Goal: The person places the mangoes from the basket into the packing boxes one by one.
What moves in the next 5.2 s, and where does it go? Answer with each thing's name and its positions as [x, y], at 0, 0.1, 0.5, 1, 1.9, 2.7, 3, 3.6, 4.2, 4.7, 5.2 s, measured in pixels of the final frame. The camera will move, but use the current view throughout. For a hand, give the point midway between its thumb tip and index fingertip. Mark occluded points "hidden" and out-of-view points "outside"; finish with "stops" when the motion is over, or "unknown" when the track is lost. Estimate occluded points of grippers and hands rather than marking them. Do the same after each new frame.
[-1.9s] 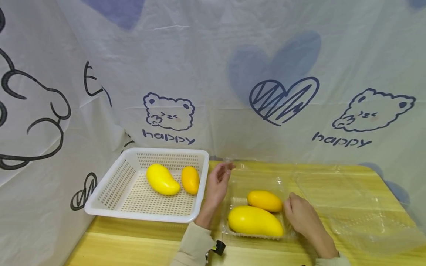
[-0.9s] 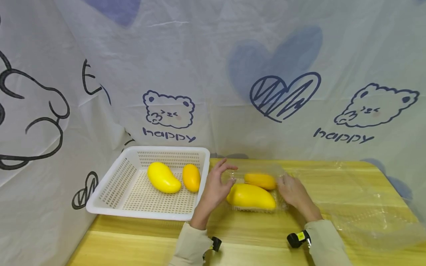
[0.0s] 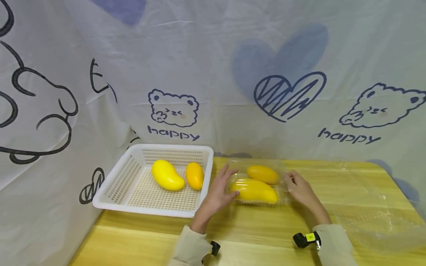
left hand: [235, 179] [234, 180] [233, 183] [228, 176] [225, 180] [226, 184] stops
right hand: [279, 175] [280, 176] [282, 179] [282, 182] [274, 192] [235, 198] [233, 195] [230, 193] [229, 192] [233, 197] [260, 183]

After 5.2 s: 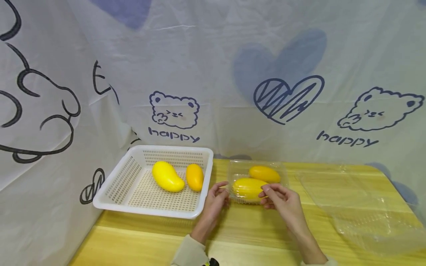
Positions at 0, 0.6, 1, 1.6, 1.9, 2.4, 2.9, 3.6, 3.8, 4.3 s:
left hand: [226, 184] [225, 183] [227, 194] [260, 203] [272, 199] [276, 196] stops
right hand: [259, 185] [289, 178] [291, 182] [286, 188] [285, 188] [282, 189] [280, 190] [279, 190] [279, 190] [282, 185]

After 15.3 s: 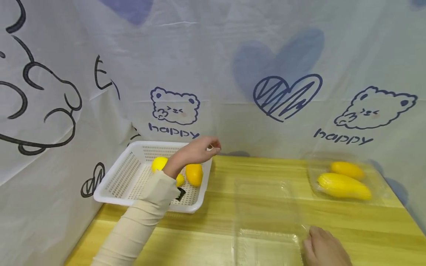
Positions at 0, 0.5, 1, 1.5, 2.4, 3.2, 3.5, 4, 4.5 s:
open clear plastic clamshell box: [268, 226] [263, 213] [259, 203] [255, 198] stops
large yellow mango: [165, 171] [165, 171] [165, 171] [169, 174] [166, 174] [165, 170] [167, 163] [179, 153] [181, 152]
left hand: [218, 149] [186, 149] [174, 154] [172, 162] [170, 167] [172, 162] [175, 156] [185, 146] [183, 144]
right hand: [304, 236] [293, 217] [286, 205] [281, 199] stops

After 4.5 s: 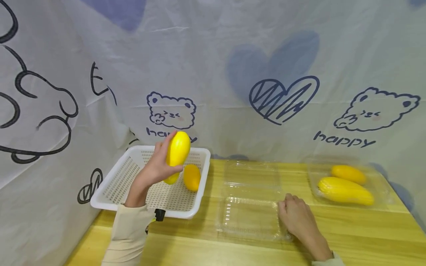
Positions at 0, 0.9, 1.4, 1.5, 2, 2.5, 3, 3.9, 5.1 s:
large yellow mango: [176, 157] [182, 159] [182, 157] [183, 157] [193, 159] [208, 164] [230, 174] [246, 198] [256, 221]
left hand: [179, 148] [181, 153] [178, 150] [179, 150] [190, 151] [204, 155] [227, 167] [241, 184] [254, 207]

